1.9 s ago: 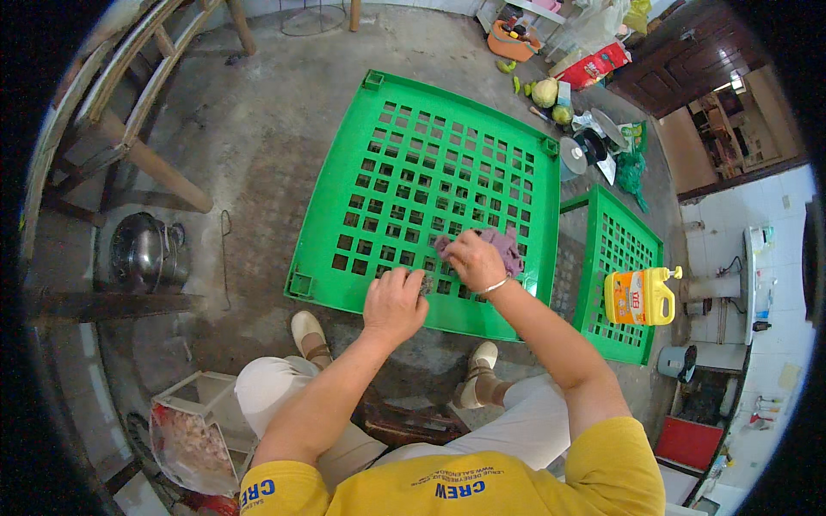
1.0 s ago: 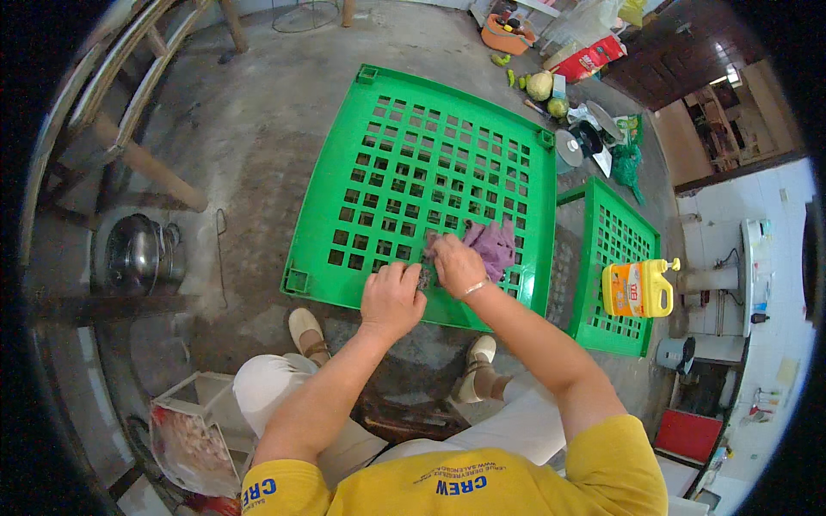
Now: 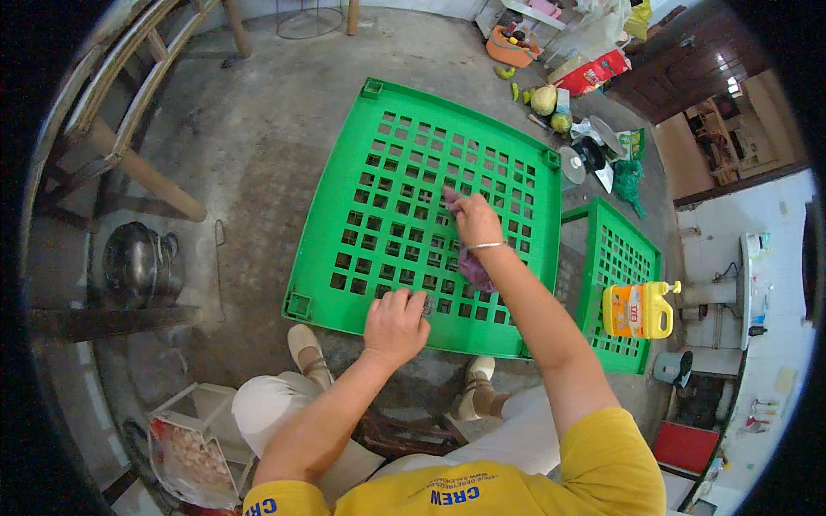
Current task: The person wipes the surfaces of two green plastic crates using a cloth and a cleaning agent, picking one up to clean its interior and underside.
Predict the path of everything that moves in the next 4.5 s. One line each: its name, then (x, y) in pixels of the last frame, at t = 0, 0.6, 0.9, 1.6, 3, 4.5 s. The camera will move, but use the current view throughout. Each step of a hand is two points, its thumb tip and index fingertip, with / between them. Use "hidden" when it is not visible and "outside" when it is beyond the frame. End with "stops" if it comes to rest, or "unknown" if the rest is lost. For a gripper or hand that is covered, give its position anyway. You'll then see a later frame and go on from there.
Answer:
purple cloth: (471, 258) (490, 262) (463, 266) (459, 216) (417, 206) (470, 204)
steel wool scrubber: (427, 304) (426, 306) (427, 306) (429, 304) (333, 266) (347, 283)
left hand: (418, 319)/(419, 295) (418, 318)/(420, 295) (420, 319)/(423, 295) (422, 320)/(423, 296) (340, 272)/(328, 249) (345, 290)/(337, 266)
right hand: (458, 214)/(455, 208) (436, 241)/(434, 236) (443, 227)/(437, 221) (403, 176)/(398, 171) (424, 209)/(416, 204) (452, 214)/(454, 201)

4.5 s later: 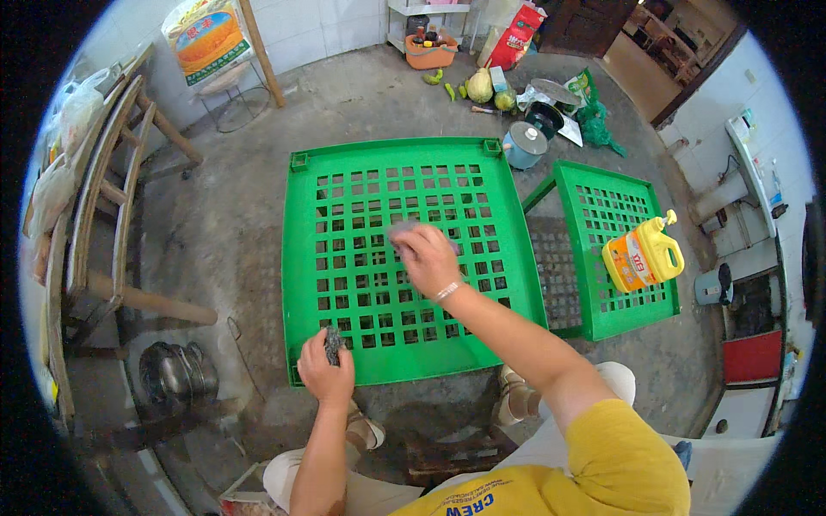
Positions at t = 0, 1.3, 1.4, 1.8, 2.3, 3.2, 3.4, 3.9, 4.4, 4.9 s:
green two-tier plastic rack: (404, 255) (404, 255) (404, 255) (404, 255) (404, 255) (392, 248) (409, 254) (417, 228) (404, 222) (402, 202)
purple cloth: (410, 236) (499, 289) (499, 289) (499, 289) (499, 289) (523, 292) (581, 266) (601, 256) (544, 232) (512, 164)
steel wool scrubber: (333, 346) (495, 340) (501, 348) (527, 352) (616, 297) (616, 308) stops
left hand: (338, 350)/(322, 332) (482, 332)/(469, 319) (494, 332)/(485, 322) (510, 340)/(505, 324) (418, 367)/(418, 347) (382, 367)/(380, 359) (396, 330)/(397, 317) (394, 233)/(394, 198) (394, 205)/(399, 162) (388, 149)/(388, 109)
right hand: (402, 250)/(397, 239) (498, 343)/(492, 311) (503, 339)/(497, 313) (532, 340)/(530, 323) (611, 299)/(617, 294) (532, 279)/(531, 269) (602, 263)/(593, 251) (626, 246)/(612, 235) (537, 232)/(540, 230) (537, 154)/(522, 146)

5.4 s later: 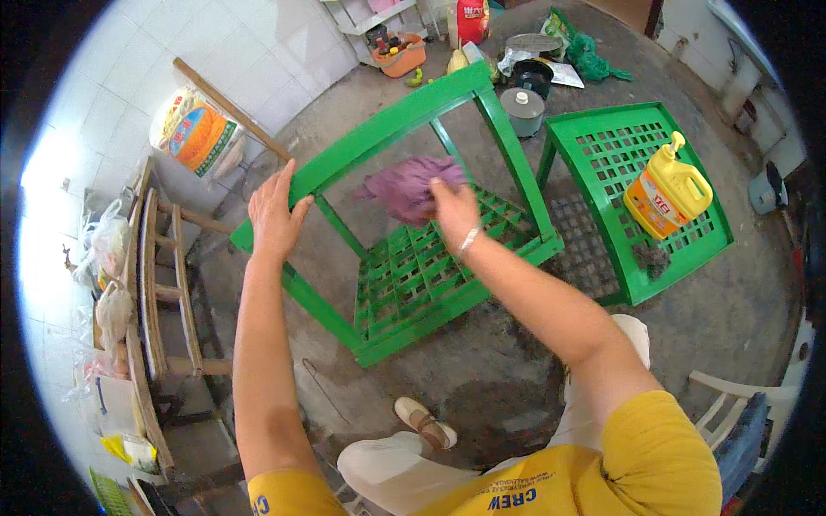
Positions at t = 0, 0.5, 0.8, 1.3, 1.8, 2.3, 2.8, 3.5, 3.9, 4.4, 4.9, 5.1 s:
green two-tier plastic rack: (403, 217) (394, 231) (398, 255) (398, 255) (397, 266) (397, 273) (392, 271) (395, 263) stops
purple cloth: (413, 187) (531, 166) (536, 171) (538, 139) (321, 290) (393, 215) (344, 297) (372, 241) (408, 160) (407, 166) (432, 160) (430, 143)
left hand: (299, 208)/(283, 170) (275, 294)/(266, 295) (284, 329)/(310, 326) (336, 338)/(296, 323) (348, 355)/(302, 343) (351, 353)/(308, 339) (347, 353)/(304, 339) (340, 350)/(298, 338) (343, 356)/(302, 340) stops
right hand: (425, 184)/(423, 185) (524, 165)/(525, 172) (536, 162)/(531, 164) (514, 149)/(521, 139) (319, 276)/(314, 278) (403, 187)/(383, 188) (370, 253)/(357, 257) (398, 210)/(392, 210) (395, 183)/(401, 175) (407, 182)/(412, 179) (431, 156)/(439, 158) (421, 155)/(429, 155)

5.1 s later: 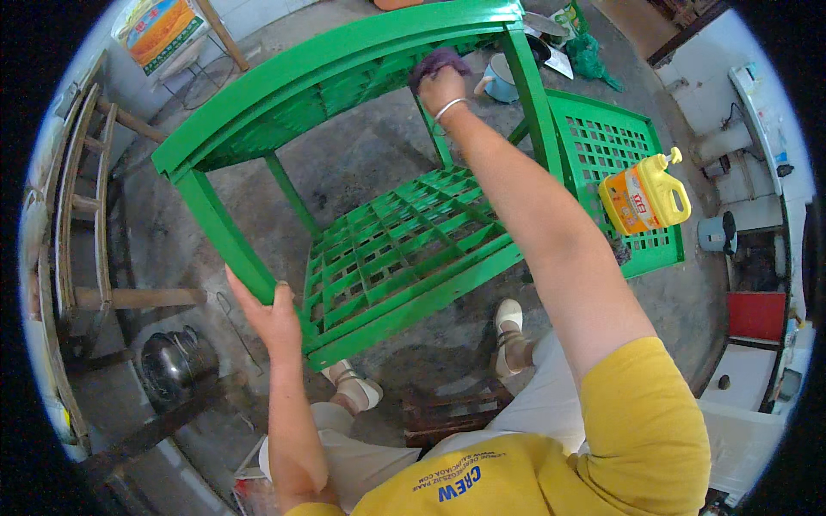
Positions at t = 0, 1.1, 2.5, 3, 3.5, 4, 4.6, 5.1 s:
green two-tier plastic rack: (368, 174) (359, 186) (349, 190) (358, 179) (359, 180) (355, 186) (352, 188) (356, 174)
purple cloth: (439, 67) (379, 88) (293, 174) (319, 87) (315, 106) (279, 129) (278, 149) (281, 175)
left hand: (282, 286)/(234, 259) (283, 279)/(233, 251) (282, 274)/(229, 245) (278, 262)/(228, 233) (280, 274)/(230, 243) (283, 278)/(228, 249) (285, 277)/(233, 247) (280, 272)/(229, 243)
right hand: (422, 77)/(430, 80) (367, 113)/(368, 109) (308, 178)/(308, 170) (320, 74)/(319, 66) (319, 107)/(329, 102) (275, 136)/(278, 122) (284, 162)/(287, 156) (304, 148)/(301, 142)

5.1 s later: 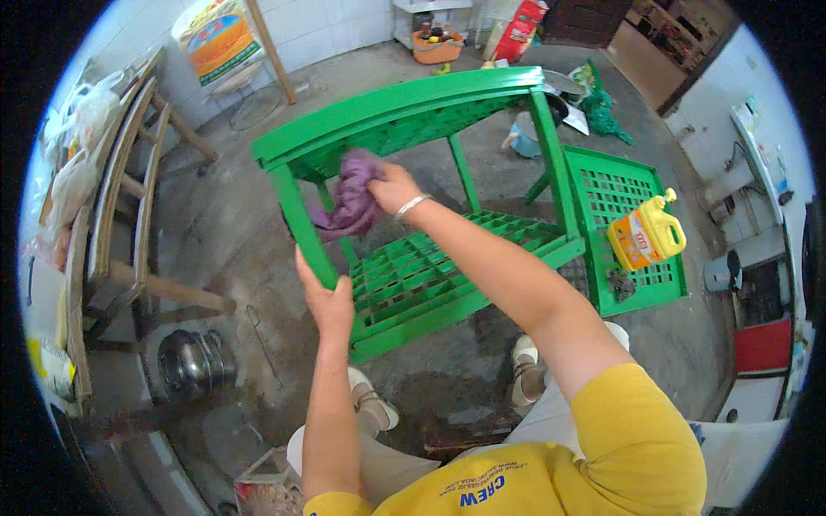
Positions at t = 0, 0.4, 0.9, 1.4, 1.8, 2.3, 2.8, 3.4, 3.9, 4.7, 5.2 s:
green two-tier plastic rack: (421, 204) (427, 201) (424, 200) (421, 203) (431, 223) (434, 209) (430, 199) (426, 191) (427, 197) stops
purple cloth: (351, 196) (461, 125) (496, 126) (512, 156) (568, 236) (467, 287) (565, 233) (552, 227) (557, 224) (405, 299) (542, 237)
left hand: (342, 276)/(301, 243) (337, 276)/(298, 243) (339, 277)/(299, 244) (337, 273)/(298, 238) (352, 279)/(311, 254) (339, 267)/(299, 243) (333, 256)/(296, 227) (333, 254)/(295, 225) (338, 233)/(307, 218) (339, 235)/(318, 217) (333, 233)/(308, 212)
right hand: (375, 177)/(371, 172) (446, 125)/(449, 118) (497, 119)/(497, 109) (532, 134)/(530, 126) (553, 214)/(555, 208) (475, 303)/(462, 291) (572, 230)/(577, 224) (559, 242)/(562, 236) (555, 233)/(554, 231) (421, 320)/(404, 309) (553, 254)/(543, 242)

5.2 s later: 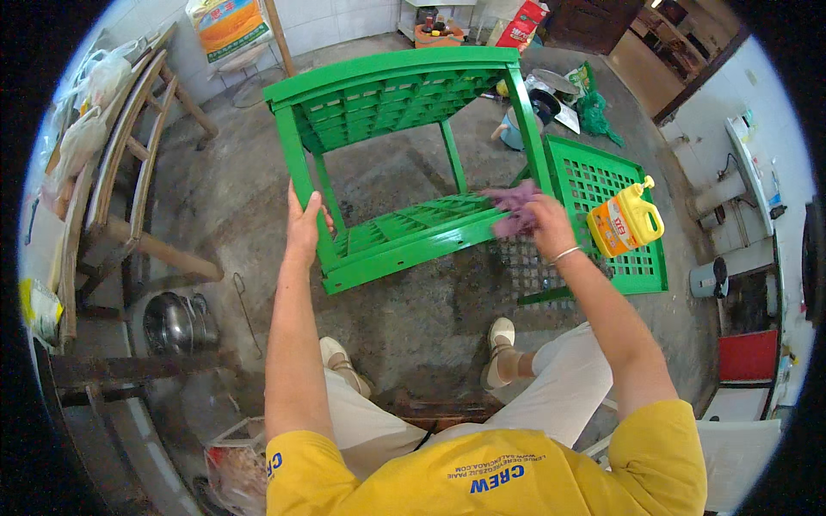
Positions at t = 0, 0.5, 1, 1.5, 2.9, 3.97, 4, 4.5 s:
green two-tier plastic rack: (407, 168) (407, 167) (410, 168) (413, 166) (401, 146) (371, 157) (370, 160) (383, 166)
purple cloth: (514, 209) (346, 253) (491, 219) (495, 218) (536, 206) (456, 212) (464, 213) (392, 236)
left hand: (318, 194)/(297, 176) (317, 195)/(299, 179) (315, 197)/(295, 183) (303, 202)/(287, 193) (277, 204)/(257, 197) (331, 157)/(320, 157) (329, 156)/(318, 158) (304, 164)/(297, 167)
right hand: (525, 226)/(515, 213) (352, 277)/(346, 268) (487, 238)/(485, 226) (509, 238)/(505, 227) (524, 207)/(530, 186) (452, 215)/(449, 211) (453, 213)/(449, 209) (390, 266)/(393, 237)

